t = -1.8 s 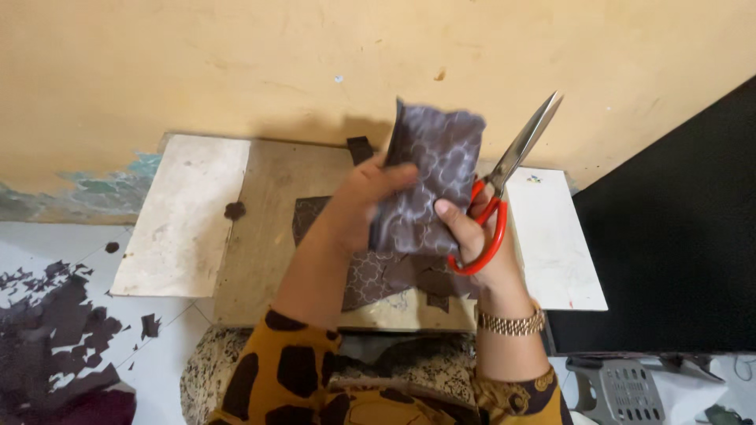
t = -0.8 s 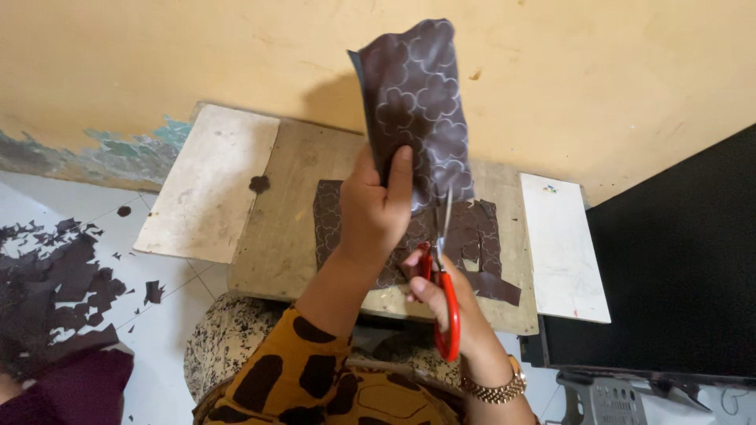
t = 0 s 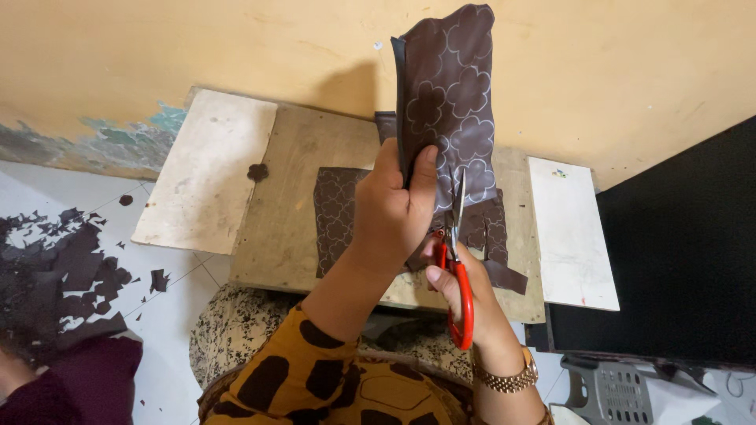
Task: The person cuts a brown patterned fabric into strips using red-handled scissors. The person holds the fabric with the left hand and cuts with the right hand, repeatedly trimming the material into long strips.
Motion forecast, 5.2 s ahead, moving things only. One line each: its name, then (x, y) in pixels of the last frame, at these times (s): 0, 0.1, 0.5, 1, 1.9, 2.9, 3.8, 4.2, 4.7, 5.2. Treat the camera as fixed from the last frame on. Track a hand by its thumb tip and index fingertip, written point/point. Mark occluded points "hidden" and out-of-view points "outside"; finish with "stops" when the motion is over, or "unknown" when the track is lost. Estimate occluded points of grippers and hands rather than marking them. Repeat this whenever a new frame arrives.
red-handled scissors: (452, 254) (458, 250) (464, 244) (468, 240) (470, 228) (473, 229) (473, 227) (473, 224) (488, 223) (492, 224)
brown flower-patterned fabric piece: (446, 112) (453, 114) (455, 111) (463, 112) (460, 112) (470, 118) (469, 121) (470, 124) (476, 129) (482, 129)
left hand: (432, 151)/(423, 155) (438, 153)/(431, 155) (444, 147)/(437, 146) (451, 144)/(443, 144) (458, 170)/(453, 119) (461, 174)/(455, 136) (459, 174)/(453, 135) (463, 173)/(448, 133) (478, 177)/(479, 148) (482, 177)/(488, 156)
right hand: (430, 270)/(426, 256) (435, 266)/(431, 253) (443, 255)/(437, 251) (450, 252)/(446, 254) (452, 239)/(448, 240) (457, 243)/(452, 239) (458, 241)/(455, 242) (459, 239)/(451, 235) (469, 240)/(460, 232) (474, 240)/(464, 231)

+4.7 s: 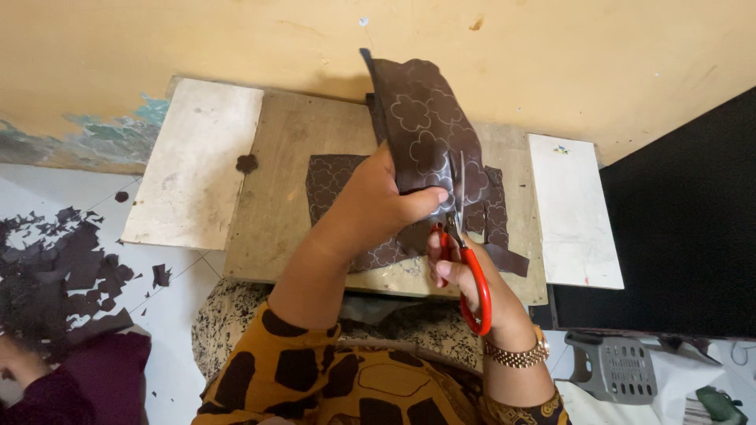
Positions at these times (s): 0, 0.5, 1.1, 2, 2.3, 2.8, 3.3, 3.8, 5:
red-handled scissors: (459, 242) (465, 242) (470, 239) (481, 235) stops
brown flower-patterned fabric piece: (432, 137) (441, 137) (449, 124) (448, 124) (449, 120) (453, 117) (459, 122) (462, 127) (465, 142)
left hand: (438, 196)/(438, 160) (443, 196)/(451, 168) (453, 187)/(457, 171) (468, 179)/(468, 163) (474, 177)/(477, 166) (476, 176)/(479, 166) (478, 177)/(481, 167) (474, 173)/(478, 168) (465, 174)/(465, 166)
right hand: (437, 265)/(429, 252) (443, 264)/(434, 250) (447, 268)/(436, 246) (459, 254)/(452, 245) (460, 250)/(449, 230) (463, 251)/(455, 239) (467, 250)/(463, 247) (468, 249)/(466, 248) (464, 252)/(455, 245)

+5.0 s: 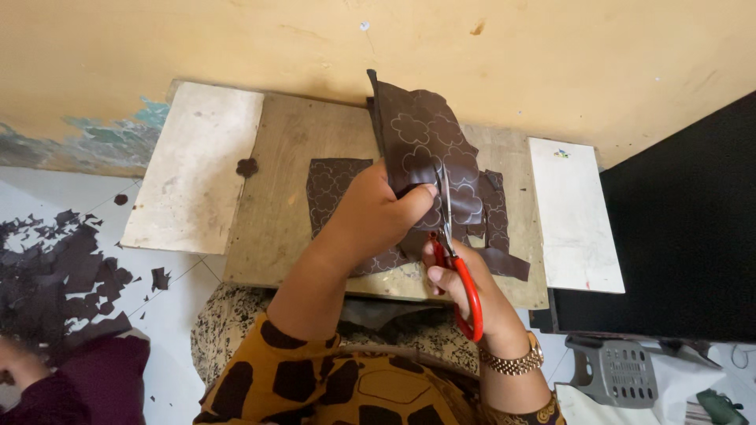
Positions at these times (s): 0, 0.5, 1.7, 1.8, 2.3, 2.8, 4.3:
brown flower-patterned fabric piece: (429, 157) (429, 146) (429, 138) (424, 136) (419, 138) (432, 143) (420, 155)
left hand: (428, 191)/(430, 181) (426, 198)/(428, 183) (427, 192)/(428, 180) (423, 189)/(424, 177) (420, 177)/(428, 170) (437, 183)/(442, 171) (425, 175)/(429, 164)
right hand: (431, 270)/(425, 261) (435, 274)/(418, 267) (429, 265)/(424, 257) (426, 260)/(420, 255) (418, 261)/(416, 257) (431, 263)/(426, 261) (423, 266)/(417, 263)

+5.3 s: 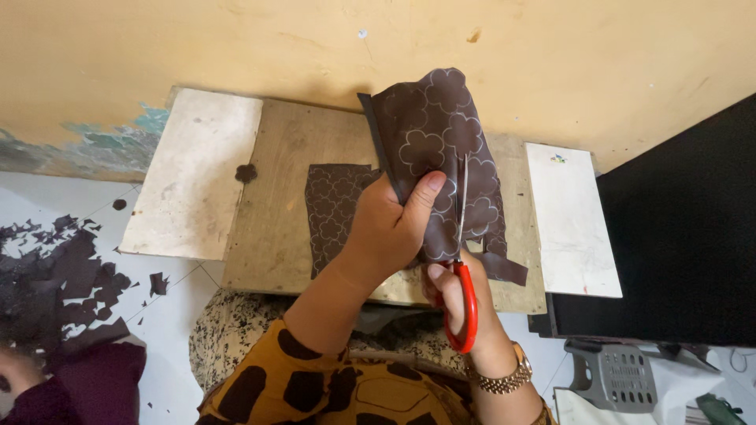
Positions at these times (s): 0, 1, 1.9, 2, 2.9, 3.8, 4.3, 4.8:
red-handled scissors: (458, 257) (463, 257) (451, 256) (454, 254) (450, 258) (442, 257) (442, 253) (449, 249)
brown flower-patterned fabric piece: (435, 159) (449, 177) (437, 173) (446, 177) (445, 190) (440, 196) (437, 194) (441, 187)
left hand: (436, 178)/(441, 173) (445, 193)/(442, 188) (428, 161)/(421, 156) (431, 163)/(425, 154) (431, 185)/(428, 169) (427, 190)/(416, 186) (426, 185)/(412, 182) (431, 179)/(423, 172)

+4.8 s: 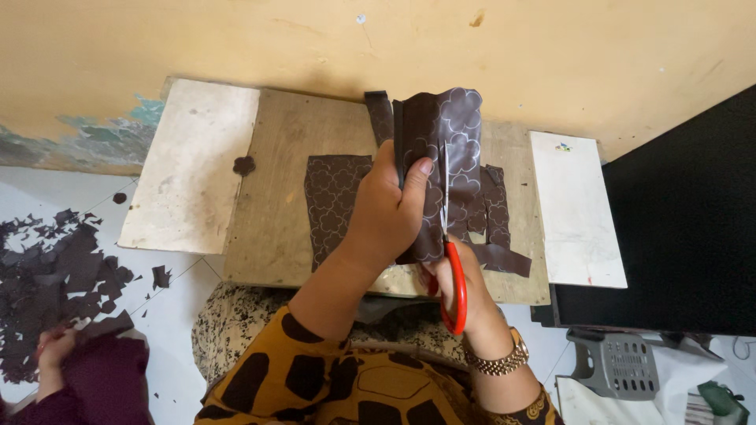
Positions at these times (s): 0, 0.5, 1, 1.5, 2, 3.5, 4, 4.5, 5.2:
red-handled scissors: (446, 238) (440, 237) (427, 239) (434, 238) (434, 238) (433, 238) (444, 234) (442, 237) (435, 243)
brown flower-patterned fabric piece: (437, 171) (426, 161) (411, 179) (419, 176) (414, 174) (410, 173) (426, 188) (418, 198) (410, 217)
left hand: (425, 161)/(417, 154) (412, 150)/(402, 147) (395, 168)/(394, 155) (404, 164)/(399, 166) (398, 163)/(394, 161) (396, 149)/(400, 144) (415, 159)/(418, 144) (405, 158)/(411, 157) (399, 166)/(395, 169)
right hand: (431, 258)/(427, 265) (424, 256)/(417, 275) (412, 259)/(403, 271) (414, 253)/(417, 267) (414, 250)/(411, 266) (419, 246)/(415, 265) (434, 249)/(417, 251) (426, 248)/(416, 261) (421, 255)/(403, 253)

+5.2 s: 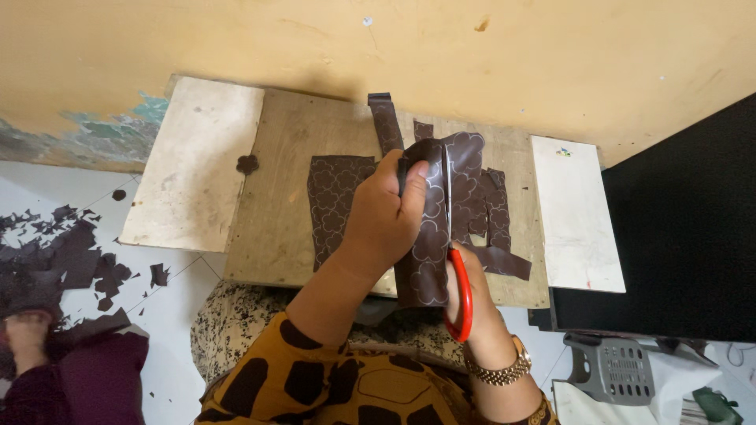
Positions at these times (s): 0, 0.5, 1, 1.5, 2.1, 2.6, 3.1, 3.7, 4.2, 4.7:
red-handled scissors: (451, 243) (467, 238) (466, 240) (469, 243) (467, 185) (473, 228) (464, 235) (456, 231) (464, 226) (502, 177)
brown flower-patterned fabric piece: (431, 216) (449, 219) (445, 226) (450, 235) (456, 229) (455, 221) (440, 233) (429, 226) (427, 226) (446, 190)
left hand: (422, 167)/(417, 170) (448, 168)/(443, 170) (439, 165)/(441, 167) (448, 168)/(445, 165) (448, 159)/(450, 159) (456, 153)/(452, 154) (450, 170)/(447, 170) (443, 170)/(438, 170) (449, 172)/(443, 174) (459, 154)/(463, 149)
right hand: (438, 255)/(418, 253) (449, 240)/(432, 240) (453, 251)/(431, 248) (451, 247)/(440, 255) (445, 237)/(431, 229) (447, 239)/(435, 236) (447, 238)/(430, 240) (441, 242)/(431, 244) (448, 232)/(447, 248) (490, 167)/(477, 189)

